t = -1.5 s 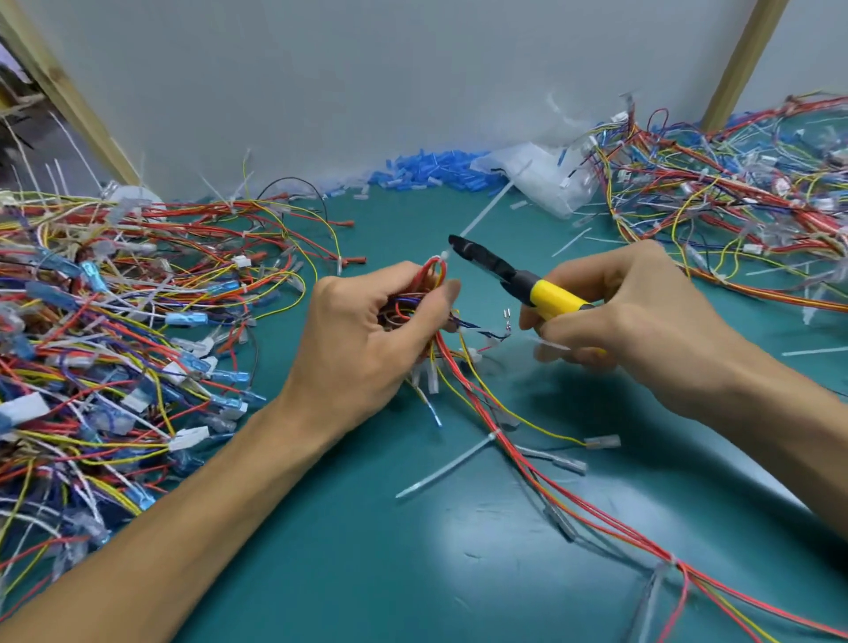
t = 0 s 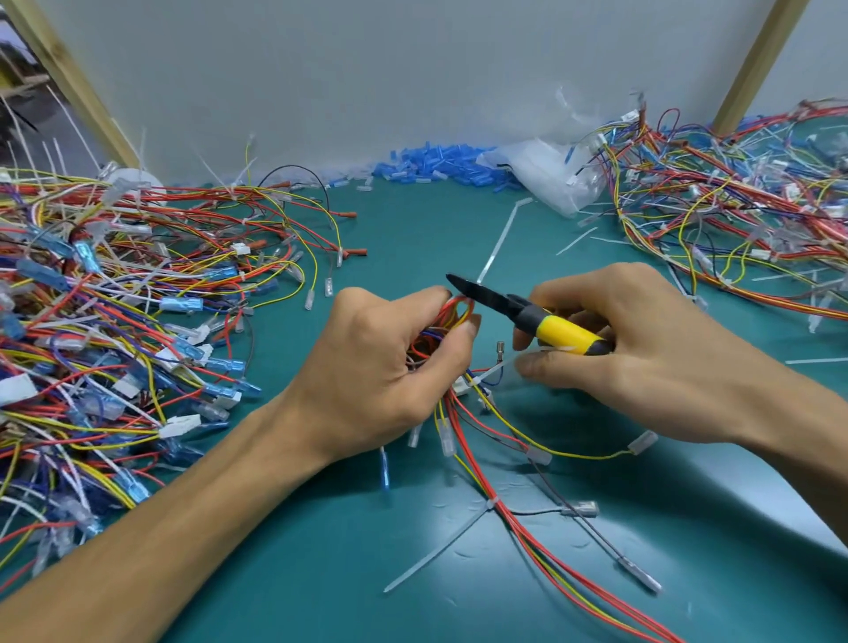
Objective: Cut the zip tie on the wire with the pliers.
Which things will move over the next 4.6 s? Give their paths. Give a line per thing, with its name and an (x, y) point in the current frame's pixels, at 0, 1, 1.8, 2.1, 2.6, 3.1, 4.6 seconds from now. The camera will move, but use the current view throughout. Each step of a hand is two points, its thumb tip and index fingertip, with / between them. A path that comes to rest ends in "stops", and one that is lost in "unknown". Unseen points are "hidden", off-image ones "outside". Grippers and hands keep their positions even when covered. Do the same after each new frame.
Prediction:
yellow and black cutting pliers: (533, 320) (536, 329) (531, 331) (535, 336) (538, 337) (559, 279) (540, 309)
multicolored wire harness with zip ties: (450, 402) (452, 407) (450, 404) (450, 409) (453, 409) (446, 392) (425, 329)
left hand: (463, 315)/(419, 356) (465, 315)/(429, 353) (461, 308)/(432, 343) (465, 316)/(445, 346) (467, 314)/(451, 334) (456, 298)/(412, 347) (398, 237)/(382, 274)
right hand: (515, 359)/(537, 351) (537, 357)/(588, 363) (533, 377)/(553, 355) (551, 387)/(578, 360) (583, 383)/(595, 358) (565, 345)/(580, 321) (569, 363)/(556, 344)

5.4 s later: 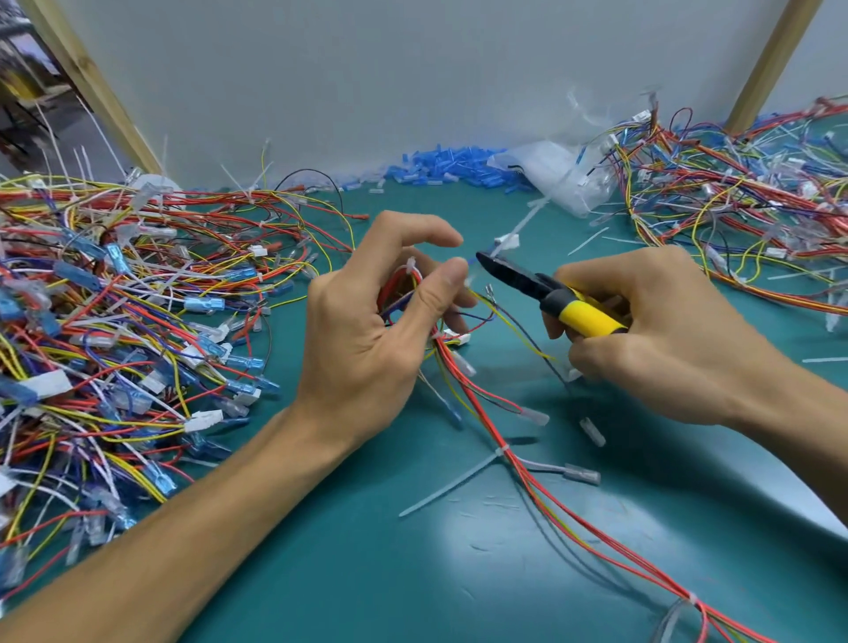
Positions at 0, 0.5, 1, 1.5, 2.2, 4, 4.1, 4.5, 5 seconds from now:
yellow and black cutting pliers: (558, 301) (562, 294) (550, 309) (547, 304) (558, 278) hidden (552, 328) (554, 310) (550, 323)
multicolored wire harness with zip ties: (448, 358) (448, 363) (456, 380) (456, 373) (458, 379) (460, 398) (461, 397) (462, 389) (457, 389)
left hand: (454, 261)/(447, 244) (467, 279)/(465, 296) (494, 300)/(436, 318) (458, 287)/(468, 297) (464, 276)/(447, 323) (475, 294)/(464, 361) (474, 294)/(465, 361) (469, 277)/(481, 334) (467, 284)/(466, 331)
right hand: (581, 349)/(572, 331) (580, 344)/(572, 331) (571, 359)/(567, 341) (572, 361)/(558, 339) (576, 360)/(549, 329) unknown

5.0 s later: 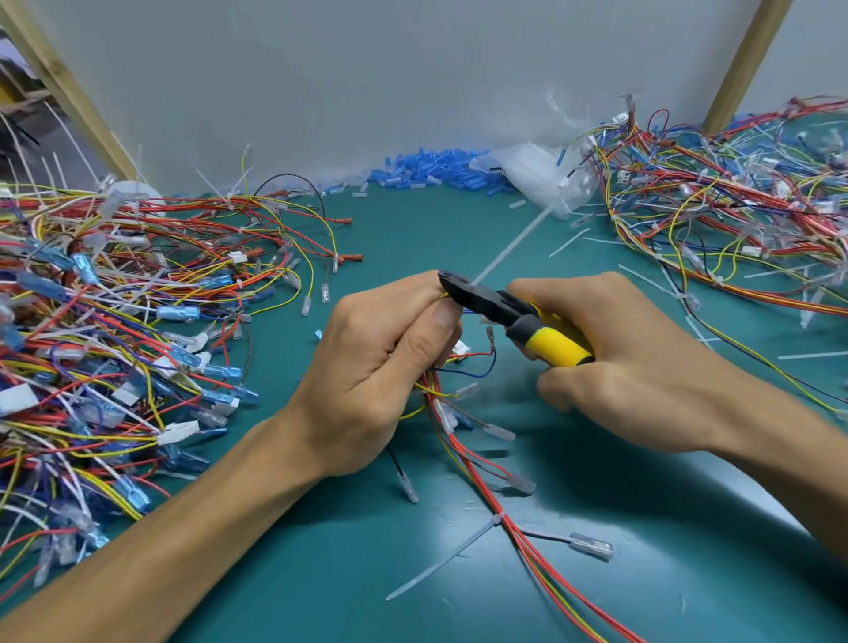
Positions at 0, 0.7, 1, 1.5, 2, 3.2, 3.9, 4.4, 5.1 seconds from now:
yellow and black cutting pliers: (527, 326) (532, 330) (531, 327) (535, 333) (534, 332) (536, 332) (541, 337) (536, 333) (532, 328)
left hand: (441, 289)/(443, 335) (445, 291)/(439, 349) (448, 297)/(443, 350) (453, 302)/(450, 354) (448, 300)/(437, 352) (448, 298)/(437, 354) (452, 300)/(443, 356) (454, 306)/(445, 358) (446, 302)/(438, 350)
right hand: (547, 384)/(550, 350) (571, 384)/(582, 347) (563, 377)/(549, 341) (580, 386)/(590, 352) (571, 380)/(574, 353) (578, 381)/(589, 344) (570, 374)/(588, 347) (568, 368)/(557, 341) (561, 367)/(552, 338)

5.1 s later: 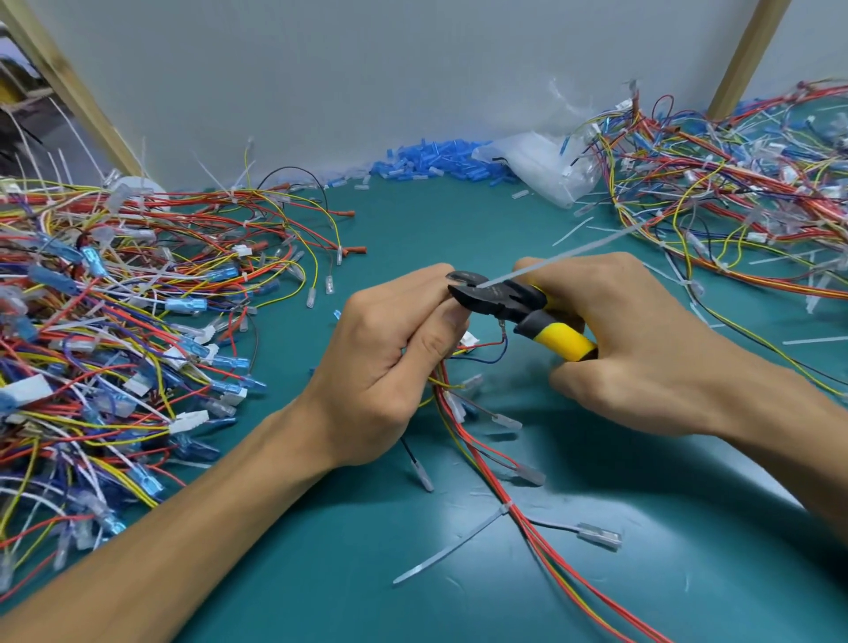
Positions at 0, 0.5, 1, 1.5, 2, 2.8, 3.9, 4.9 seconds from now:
left hand: (451, 289)/(443, 337) (457, 295)/(442, 344) (457, 287)/(460, 334) (454, 291)/(443, 341) (451, 291)/(437, 340) (453, 294)/(439, 340) (454, 295)/(441, 342) (459, 293)/(454, 342)
right hand: (566, 353)/(556, 324) (575, 361)/(595, 331) (560, 345)/(558, 324) (555, 345)/(570, 338) (546, 353)/(564, 341) (549, 359)/(566, 348) (557, 361)/(572, 348) (569, 363)/(569, 343)

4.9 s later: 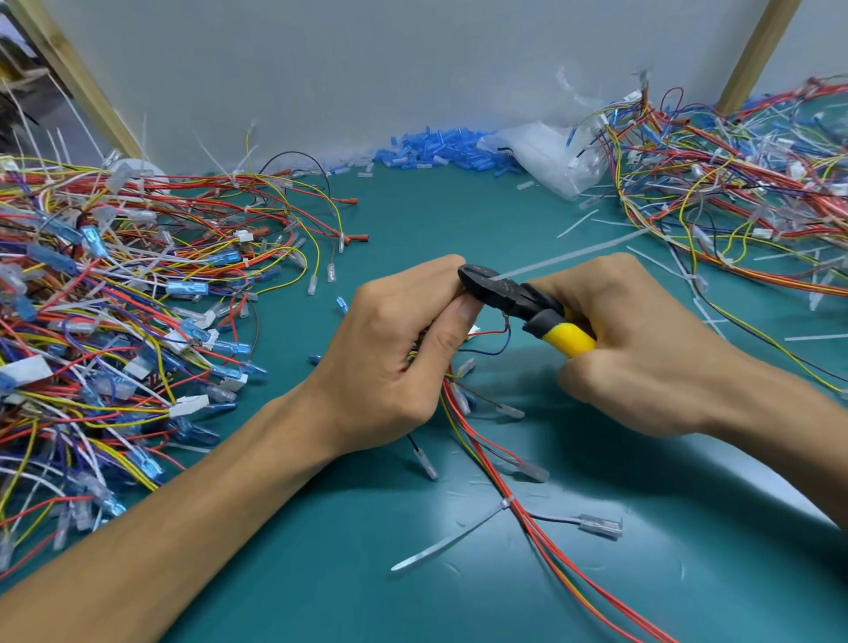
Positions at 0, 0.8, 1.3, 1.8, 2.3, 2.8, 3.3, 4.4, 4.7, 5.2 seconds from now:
yellow and black cutting pliers: (545, 318) (545, 321) (536, 309) (535, 310) (542, 311) (551, 314) (571, 275) (607, 224) (633, 211) (577, 244)
multicolored wire harness with zip ties: (448, 396) (451, 391) (451, 374) (456, 376) (456, 376) (460, 382) (460, 375) (498, 307) (478, 295) (492, 319)
left hand: (464, 282)/(458, 331) (467, 284)/(448, 333) (456, 270)/(440, 322) (458, 271)/(460, 319) (453, 268)/(446, 323) (460, 279)/(456, 330) (457, 266)/(447, 324) (456, 299)/(442, 293) (446, 254)/(440, 235) (470, 299)/(437, 188)
right hand: (572, 354)/(572, 334) (582, 359)/(596, 335) (555, 336)/(560, 321) (568, 355)/(542, 332) (564, 347)/(555, 325) (584, 343)/(572, 329) (583, 333)/(596, 312) (538, 286)/(540, 262) (568, 266)/(565, 249) (567, 334)/(477, 237)

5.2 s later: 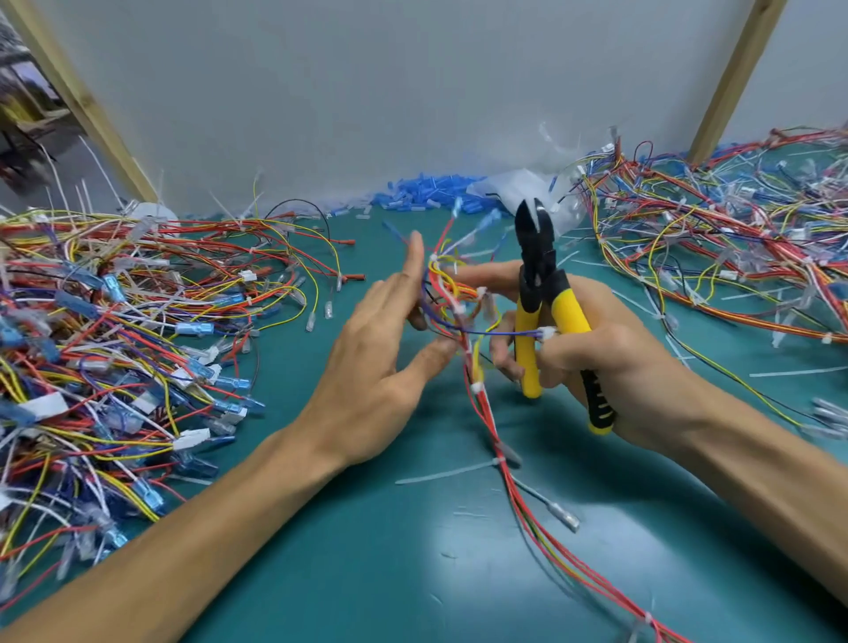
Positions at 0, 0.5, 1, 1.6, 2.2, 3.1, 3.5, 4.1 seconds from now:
yellow and black cutting pliers: (546, 292) (553, 287) (546, 296) (544, 309) (540, 311) (517, 316) (538, 295) (531, 310)
multicolored wire harness with zip ties: (473, 358) (472, 340) (475, 348) (475, 353) (459, 349) (478, 376) (494, 378) (506, 397)
left hand: (454, 339)/(424, 239) (418, 304)/(419, 317) (474, 352)/(466, 310) (467, 338)/(468, 335) (443, 329)/(462, 327) (459, 320)/(445, 309) (429, 346)/(469, 335) (498, 369)/(483, 365)
right hand: (540, 373)/(457, 285) (552, 375)/(471, 243) (548, 388)/(456, 251) (546, 391)/(460, 264) (507, 330)/(472, 277) (491, 345)/(497, 305) (498, 343)/(501, 303) (502, 351)/(493, 316)

